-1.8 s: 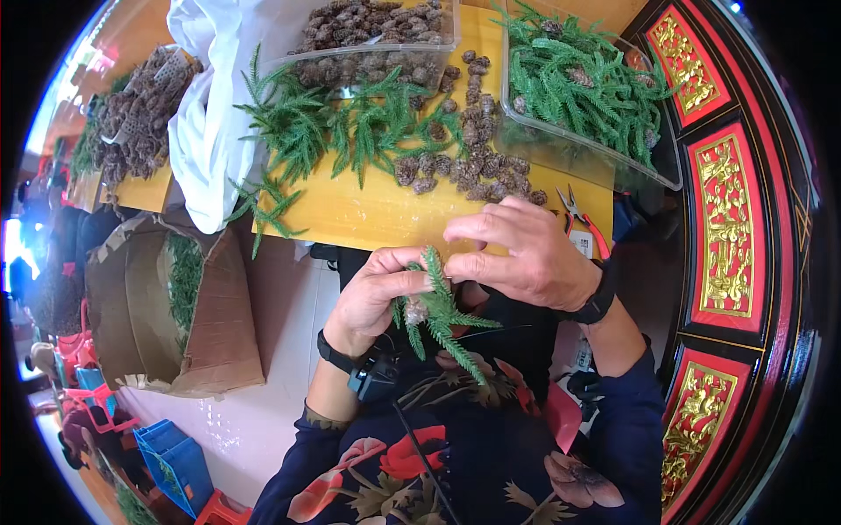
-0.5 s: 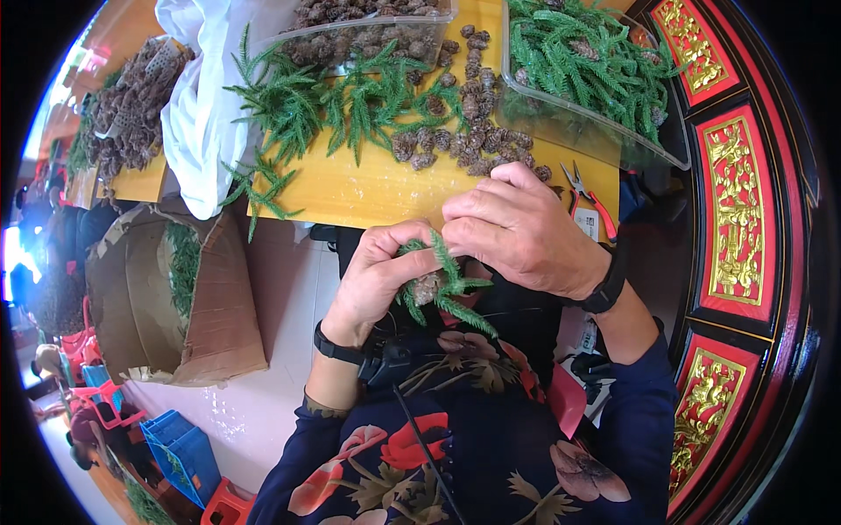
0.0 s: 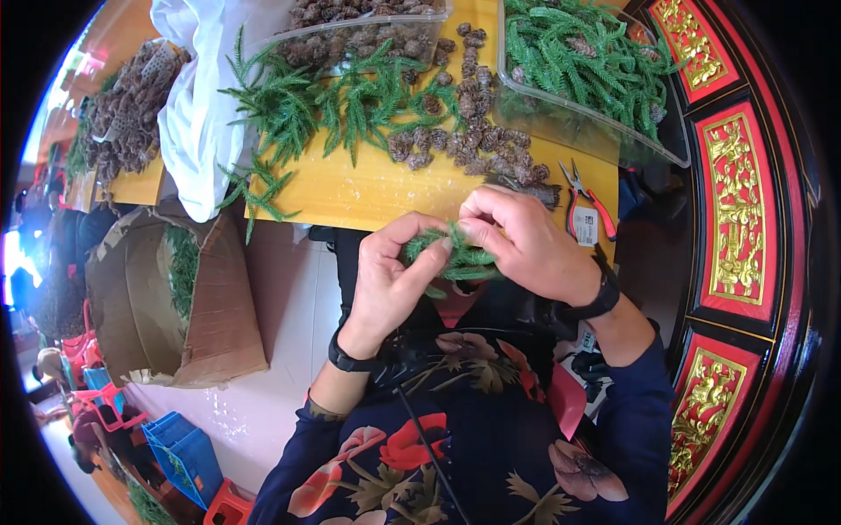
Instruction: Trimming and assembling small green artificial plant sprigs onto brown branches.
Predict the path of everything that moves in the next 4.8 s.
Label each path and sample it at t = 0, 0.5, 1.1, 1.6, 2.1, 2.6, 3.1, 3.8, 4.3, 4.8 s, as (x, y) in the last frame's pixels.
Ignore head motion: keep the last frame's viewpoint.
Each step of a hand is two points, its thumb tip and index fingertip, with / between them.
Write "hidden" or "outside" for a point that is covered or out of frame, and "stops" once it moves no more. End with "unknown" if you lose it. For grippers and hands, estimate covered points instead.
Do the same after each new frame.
green sprig cluster with pine cone: (447, 255) (432, 238) (448, 231) (429, 233) (424, 230) (422, 231) (409, 231) (401, 242) (375, 232) (382, 235)
red and black needle-nose pliers: (582, 197) (582, 197) (591, 193) (581, 196) (512, 198) (480, 236) (469, 244) (456, 239) (437, 250) (439, 250)
left hand: (446, 250)/(447, 243) (445, 223)/(448, 219) (444, 215)/(444, 213) (430, 218)/(426, 217) (430, 220)/(430, 220) (428, 218)/(430, 218) (417, 215)/(419, 214) (398, 218)/(401, 209) (392, 218)/(383, 216) (396, 218)/(387, 215)
right hand: (462, 232)/(469, 223) (454, 249)/(458, 244) (583, 215)/(611, 196) (569, 212)/(590, 200) (460, 216)/(473, 212) (464, 256)/(476, 249) (461, 263)/(480, 253) (454, 253)/(470, 246) (443, 264)/(462, 252) (440, 266)/(462, 255)

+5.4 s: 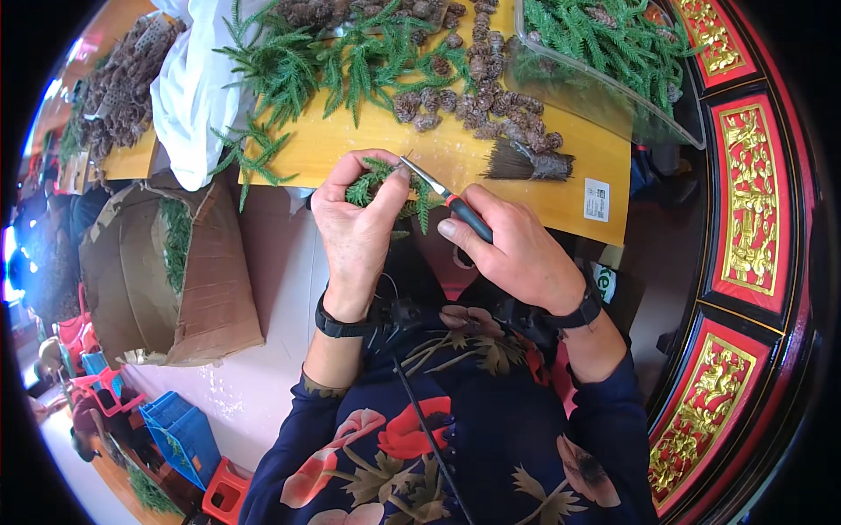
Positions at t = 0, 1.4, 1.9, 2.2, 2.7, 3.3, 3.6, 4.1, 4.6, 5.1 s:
green sprig cluster with pine cone: (388, 186) (361, 188) (367, 190) (371, 191) (382, 211) (388, 195) (406, 188) outside hidden hidden
red and black needle-nose pliers: (452, 201) (423, 182) (426, 187) (427, 189) (437, 191) (452, 192) (474, 184) (713, 44) (626, 222) (619, 205)
left hand: (403, 171)/(397, 162) (367, 173)/(362, 156) (367, 180)/(371, 162) (371, 181)/(375, 162) (373, 192)/(374, 173) (395, 186)/(389, 176) (412, 171)/(413, 149) (422, 164)/(394, 119) (427, 426)/(458, 363) (456, 473)/(477, 454)
right hand: (444, 229)/(467, 222) (439, 217)/(437, 191) (444, 228)/(442, 204) (434, 220)/(448, 205) (440, 207)/(460, 193) (456, 214)/(472, 201) (484, 206)/(495, 191) (696, 50)/(701, 59) (610, 229)/(624, 217) (604, 211)/(631, 202)

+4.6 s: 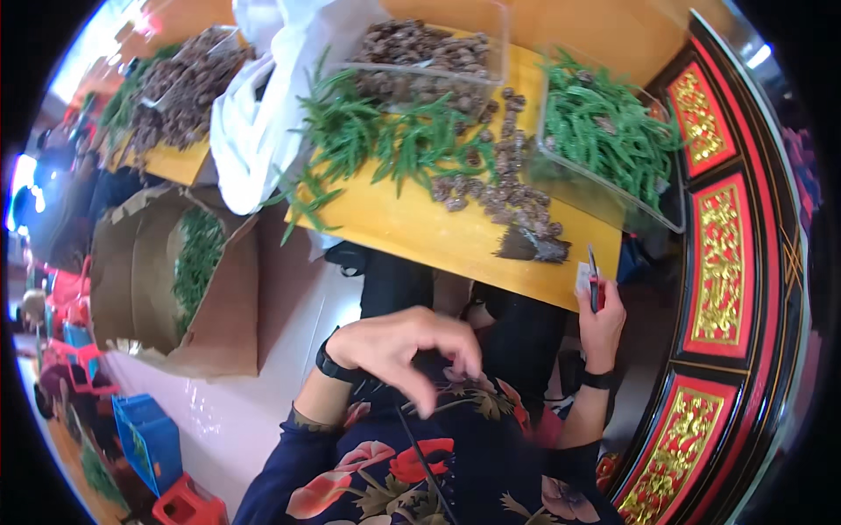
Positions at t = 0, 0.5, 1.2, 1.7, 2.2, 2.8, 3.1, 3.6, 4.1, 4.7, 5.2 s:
red and black needle-nose pliers: (594, 281) (590, 267) (581, 269) (581, 270) (581, 263) stops
left hand: (452, 393)/(473, 356) (461, 458)/(477, 446) (580, 287)/(576, 270) (540, 214)/(539, 207) (524, 210)/(523, 207) (515, 213)/(511, 208) (519, 211)/(515, 208) (510, 204)/(506, 206) (514, 204)/(510, 204) (524, 203)/(523, 200) (520, 206)/(521, 207)
right hand: (582, 287)/(594, 279) (582, 278)/(605, 270) (597, 245)/(614, 230) (593, 244)/(612, 229) (583, 240)/(602, 223) (592, 237)/(605, 222) (590, 239)/(601, 225) (559, 231)/(564, 220) (540, 212)/(542, 209) stops

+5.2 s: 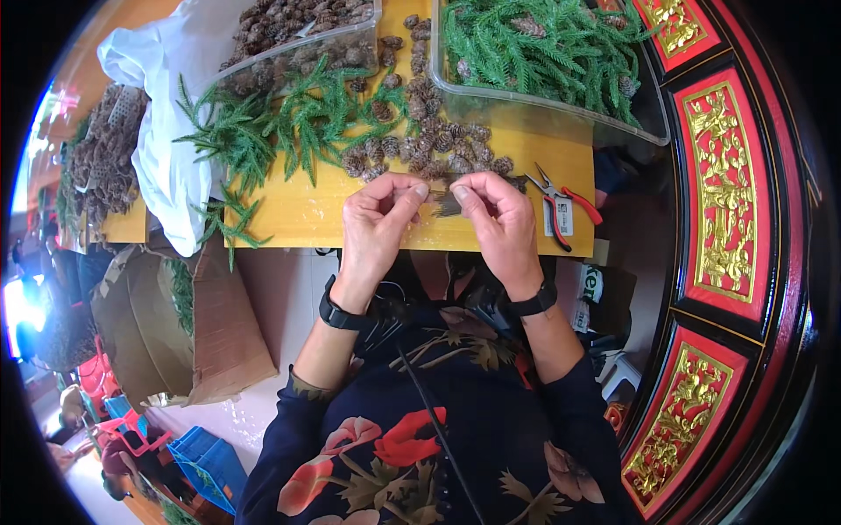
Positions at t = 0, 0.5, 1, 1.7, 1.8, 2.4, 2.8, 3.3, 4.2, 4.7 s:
thin brown wire: (438, 192) (452, 203) (425, 238) (368, 249) (367, 250) (375, 244) (389, 235) (408, 244) (452, 252) (479, 260)
left hand: (421, 191)/(424, 189) (433, 201)/(434, 191) (405, 221)/(419, 224) (343, 233)/(351, 233) (342, 235)/(350, 232) (361, 241)/(369, 242) (390, 252)/(392, 255) (400, 249)/(406, 255) (449, 253)/(447, 260) (476, 269)/(469, 272)
right hand: (459, 191)/(457, 191) (485, 209)/(482, 204) (451, 246)/(447, 232) (389, 267)/(388, 270) (385, 269)/(383, 272) (394, 268)/(392, 269) (409, 261)/(406, 259) (434, 266)/(431, 262) (468, 277)/(452, 289) (491, 267)/(471, 265)

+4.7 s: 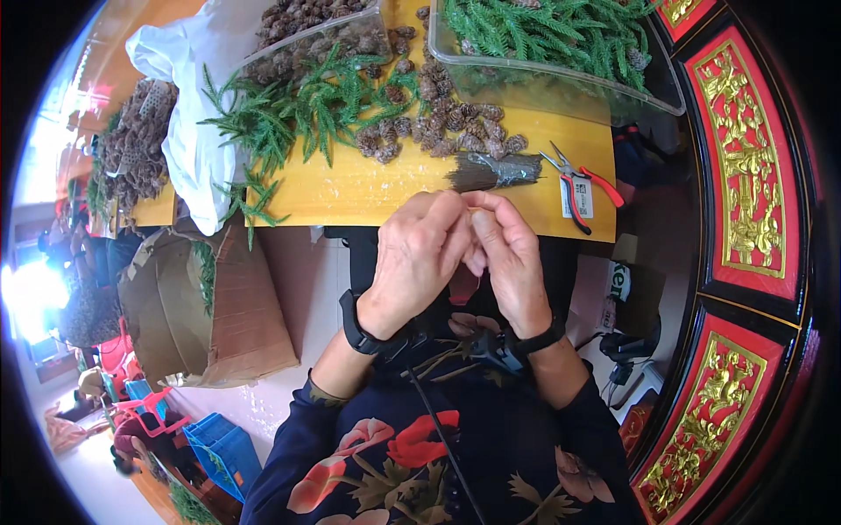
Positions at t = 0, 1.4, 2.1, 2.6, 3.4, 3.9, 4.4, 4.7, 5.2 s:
thin brown wire: (464, 207) hidden (523, 207) (499, 210) (469, 176) (321, 212) (311, 208) (315, 205) (326, 205)
small brown pine cone: hidden hidden hidden hidden (407, 157) (319, 194) (312, 200) (316, 201) (320, 202)
left hand: (460, 217)/(452, 220) (484, 259)/(480, 252) (513, 228)/(511, 232) (490, 214)/(491, 221) (410, 173)/(409, 151) (326, 211)/(313, 177) (321, 217)/(307, 187) (327, 216)/(310, 192) (332, 212)/(312, 189)
right hand: (477, 215)/(456, 215) (580, 177)/(567, 176) (537, 186)/(516, 186) (520, 197)/(509, 195) (480, 195)/(466, 190) (350, 219)/(349, 210) (339, 209)/(339, 205) (341, 212)/(340, 207) (347, 210)/(349, 206)

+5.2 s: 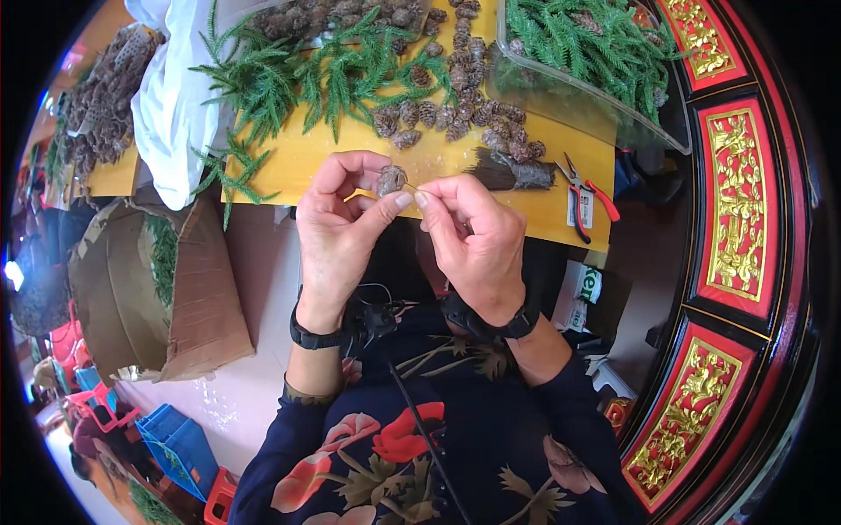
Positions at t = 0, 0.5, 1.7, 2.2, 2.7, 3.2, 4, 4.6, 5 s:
thin brown wire: (399, 186) (415, 180) (400, 169) (405, 175) (408, 177) (416, 183) (439, 187) (466, 213) (466, 206)
small brown pine cone: (392, 181) (406, 177) (408, 182) (411, 185) (416, 184) (423, 188) (445, 202) (454, 225) (454, 214)
left hand: (405, 197)/(383, 163) (385, 171)/(395, 150) (373, 167)/(403, 152) (382, 171)/(398, 159) (394, 176)/(401, 162) (401, 175)/(407, 162) (423, 185)/(437, 181) (445, 203)/(449, 206) (451, 209)/(440, 179)
right hand: (425, 197)/(430, 193) (438, 186)/(445, 184) (439, 208)/(450, 203) (446, 216)/(445, 206) (451, 219)/(441, 203) (448, 223)/(443, 209) (477, 205)/(476, 198) (493, 205)/(490, 195) (475, 208)/(464, 188)

